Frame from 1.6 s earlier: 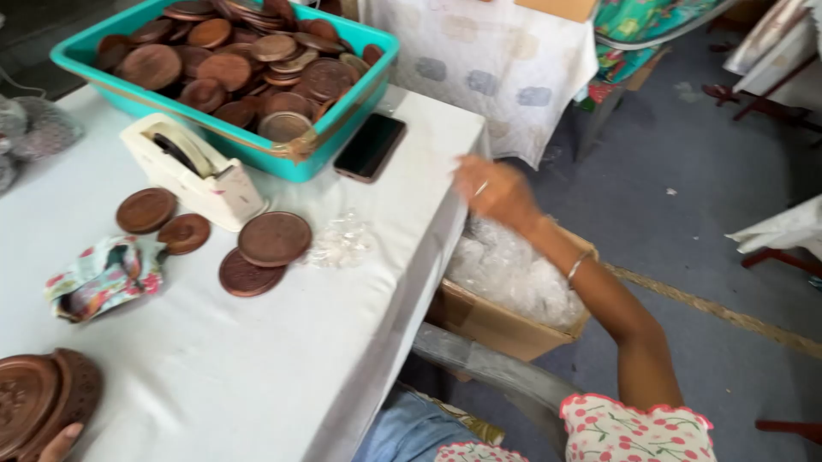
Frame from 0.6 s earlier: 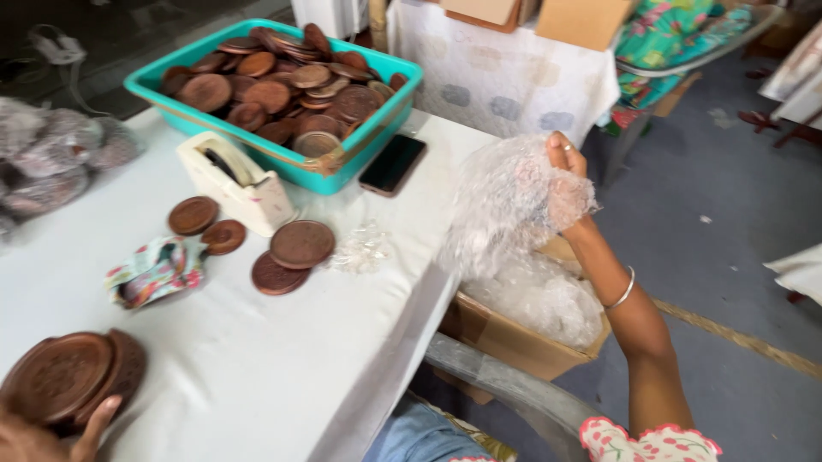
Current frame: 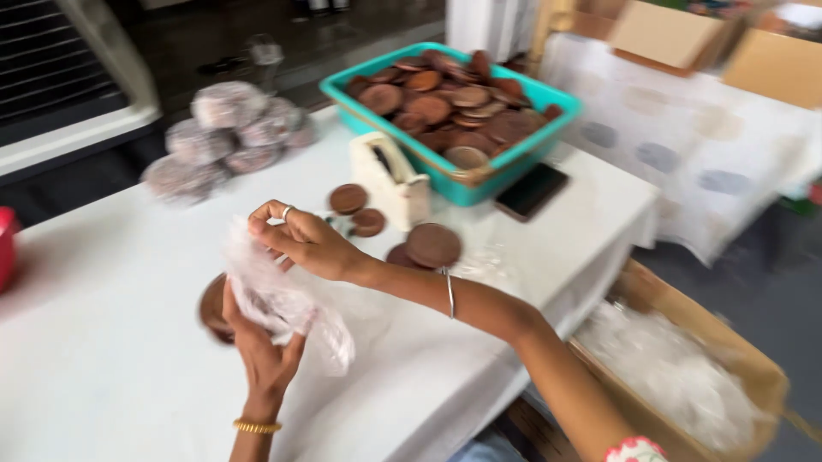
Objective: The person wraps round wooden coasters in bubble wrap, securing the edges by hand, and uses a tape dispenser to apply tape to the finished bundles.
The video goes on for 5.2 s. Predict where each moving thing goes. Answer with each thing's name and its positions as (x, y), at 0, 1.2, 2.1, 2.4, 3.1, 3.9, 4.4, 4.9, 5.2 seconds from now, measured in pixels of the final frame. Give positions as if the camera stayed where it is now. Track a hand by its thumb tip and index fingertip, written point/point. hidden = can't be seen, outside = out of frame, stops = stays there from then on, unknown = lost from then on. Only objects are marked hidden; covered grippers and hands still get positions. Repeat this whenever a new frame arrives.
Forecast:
clear bubble wrap sheet: (283, 298) (211, 318) (212, 377) (216, 388) (228, 363) (235, 360) (232, 378) (184, 446) (188, 454)
left hand: (307, 314)/(225, 284) (87, 355)/(70, 360) (178, 313)/(165, 316) (154, 320)/(151, 331) (132, 346)/(121, 333) (163, 361)/(164, 321) (161, 330)/(164, 343) (144, 352)/(147, 352) (129, 357)/(136, 350)
right hand: (260, 230)/(255, 233) (270, 253)/(270, 244) (239, 316)/(199, 265) (219, 325)/(211, 306) (227, 300)/(233, 290) (244, 265)/(233, 267) (225, 332)/(219, 304) (199, 453)/(180, 428) outside/(192, 449)

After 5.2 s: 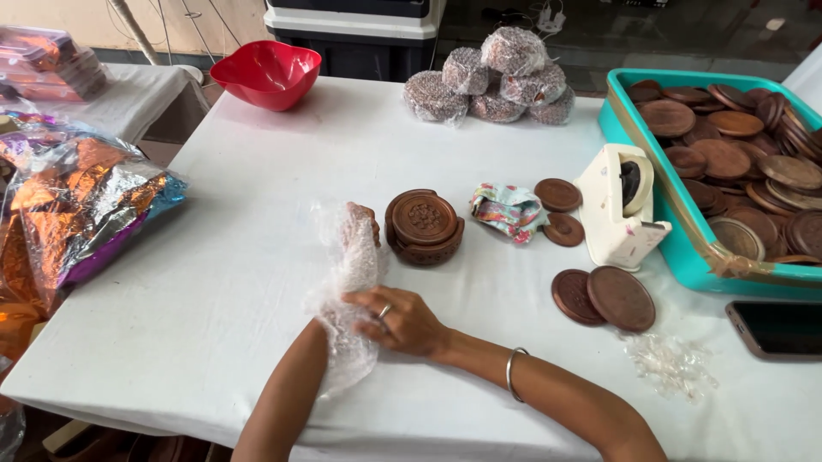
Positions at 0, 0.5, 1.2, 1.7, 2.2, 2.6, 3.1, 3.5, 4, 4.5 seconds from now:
clear bubble wrap sheet: (344, 295) (384, 282) (377, 295) (387, 287) (441, 290) (437, 297) (447, 269) (452, 282) (447, 280) (433, 289)
carved wooden coaster set in holder: (424, 227) (424, 227) (418, 188) (444, 152) stops
left hand: (349, 204)/(354, 202) (346, 185)/(347, 208) (368, 215)/(360, 214) (376, 215)/(366, 211) (381, 217)/(391, 204) (408, 213)/(409, 196) (397, 212)/(391, 192) (404, 229)/(411, 224) (437, 253)/(412, 193) (428, 241)/(382, 179)
right hand: (359, 325)/(352, 295) (448, 215)/(451, 206) (408, 231)/(417, 182) (400, 223)/(424, 186) (475, 212)/(476, 204) (421, 270)/(423, 260) (406, 312)/(396, 264) (407, 313)/(398, 284) (412, 297)/(410, 279) (442, 229)/(453, 205)

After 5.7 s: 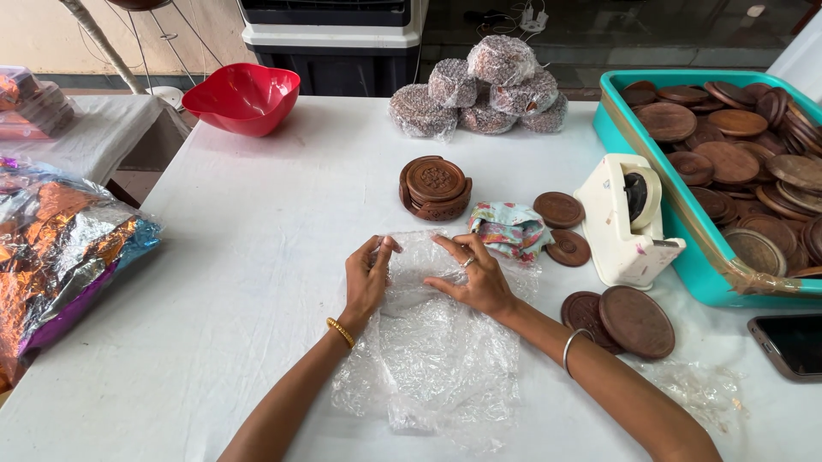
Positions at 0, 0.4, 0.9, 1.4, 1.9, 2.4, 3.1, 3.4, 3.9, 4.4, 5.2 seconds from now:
clear bubble wrap sheet: (430, 340) (422, 328) (430, 310) (434, 306) (438, 302) (397, 334) (424, 375) (440, 381) (467, 360) (454, 354) (433, 356)
left hand: (389, 237)/(400, 252) (363, 232)/(374, 240) (355, 227)/(368, 234) (348, 227)/(351, 229) (346, 227)/(353, 234) (347, 243)/(348, 236) (427, 278)/(430, 275) (445, 281)/(438, 263) (407, 251)/(428, 266) (411, 282)/(419, 275) (440, 304)/(426, 265)
right hand: (427, 286)/(436, 238) (452, 266)/(461, 238) (481, 244)/(478, 218) (499, 213)/(503, 198) (506, 203)/(500, 198) (463, 280)/(452, 269) (436, 293)/(435, 239) (422, 302)/(421, 272) (451, 272)/(460, 258) (467, 280)/(457, 268) (456, 270)/(461, 293)

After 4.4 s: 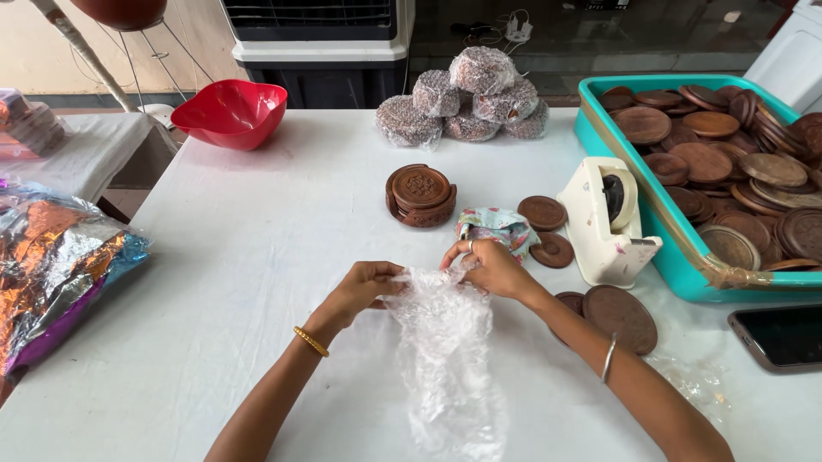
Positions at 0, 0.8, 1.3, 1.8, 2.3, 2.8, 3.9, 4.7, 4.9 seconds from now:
clear bubble wrap sheet: (446, 353) (425, 356) (425, 359) (422, 363) (423, 358) (427, 363) (419, 352) (416, 354) (414, 357)
left hand: (401, 284)/(409, 277) (430, 304)/(415, 266) (409, 298)/(420, 284) (424, 282)/(424, 299) (419, 270)/(424, 289) (406, 263)/(411, 281) (401, 261)/(410, 280) (400, 262)/(410, 273) (399, 260)/(403, 267)
right hand: (456, 279)/(445, 269) (445, 271)/(452, 293) (442, 270)/(461, 299) (456, 260)/(465, 293) (431, 282)/(443, 260) (422, 298)/(425, 274) (421, 291)/(415, 273) stops

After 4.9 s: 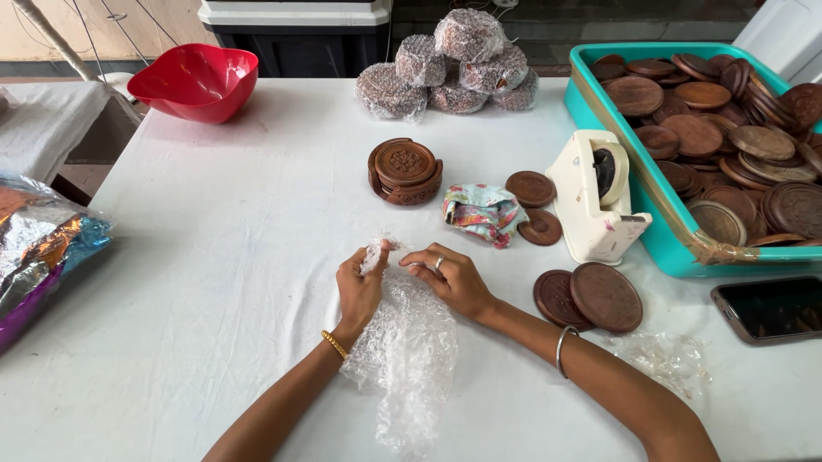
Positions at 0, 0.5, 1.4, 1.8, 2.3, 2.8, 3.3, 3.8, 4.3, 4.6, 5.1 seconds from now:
clear bubble wrap sheet: (405, 344) (409, 345) (410, 345) (407, 343) (389, 318) (394, 308) (395, 313) (398, 315) (373, 326) (368, 329) (390, 302)
small clear tape scrap: hidden hidden hidden hidden hidden (555, 287) (660, 342) hidden hidden hidden hidden
left hand: (387, 244)/(392, 251) (394, 246)/(399, 261) (405, 253)/(412, 271) (393, 247)/(403, 257) (364, 231)/(373, 239) (369, 225)/(375, 232) (375, 230)/(381, 239) (376, 229)/(385, 237) (363, 234)/(378, 243) (330, 223)/(343, 229) (300, 213)/(316, 231)
right hand: (411, 272)/(404, 262) (411, 273)/(407, 253) (414, 281)/(413, 272) (419, 275)/(420, 271) (433, 267)/(434, 265) (570, 303)/(575, 292) (663, 346)/(686, 341) (657, 298)/(696, 279) (389, 275)/(388, 212) (416, 300)/(424, 286) (433, 240)/(457, 237)

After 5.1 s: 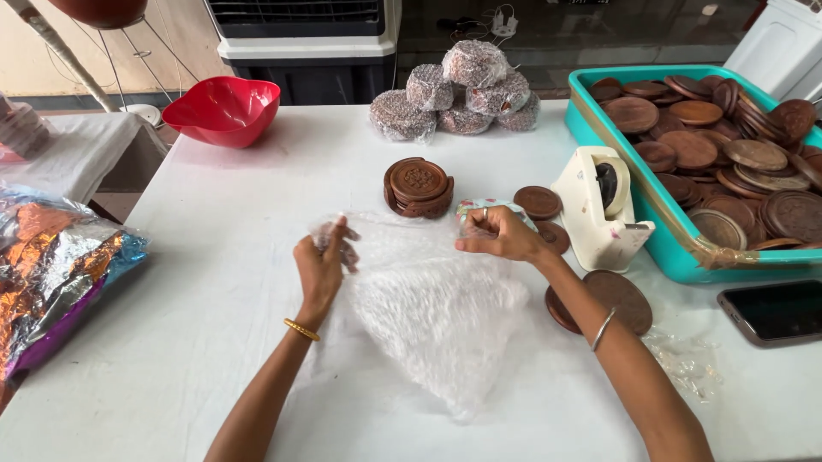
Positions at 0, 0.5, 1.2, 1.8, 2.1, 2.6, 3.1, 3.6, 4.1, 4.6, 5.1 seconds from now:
clear bubble wrap sheet: (424, 302) (405, 304) (401, 303) (441, 356) (426, 348) (421, 352) (422, 352) (432, 349) stops
small clear tape scrap: hidden hidden hidden hidden hidden hidden hidden hidden (544, 286) (672, 333) (671, 334)
left hand: (344, 220)/(356, 237) (326, 224)/(331, 246) (316, 234)/(309, 251) (442, 275)/(424, 234) (430, 273)/(419, 258) (420, 264)/(417, 265) (416, 254)/(418, 276) (416, 253)/(424, 267) (416, 254)/(422, 262) (426, 257)/(428, 266) (429, 261)/(430, 268)
right hand: (462, 244)/(484, 242) (472, 244)/(479, 239) (472, 238)/(468, 232) (428, 262)/(428, 261) (427, 256)/(425, 256) (426, 256)/(421, 255) (431, 250)/(428, 247) (442, 271)/(444, 269) (551, 280)/(546, 277) (673, 336)/(679, 327) (670, 332)/(707, 326)

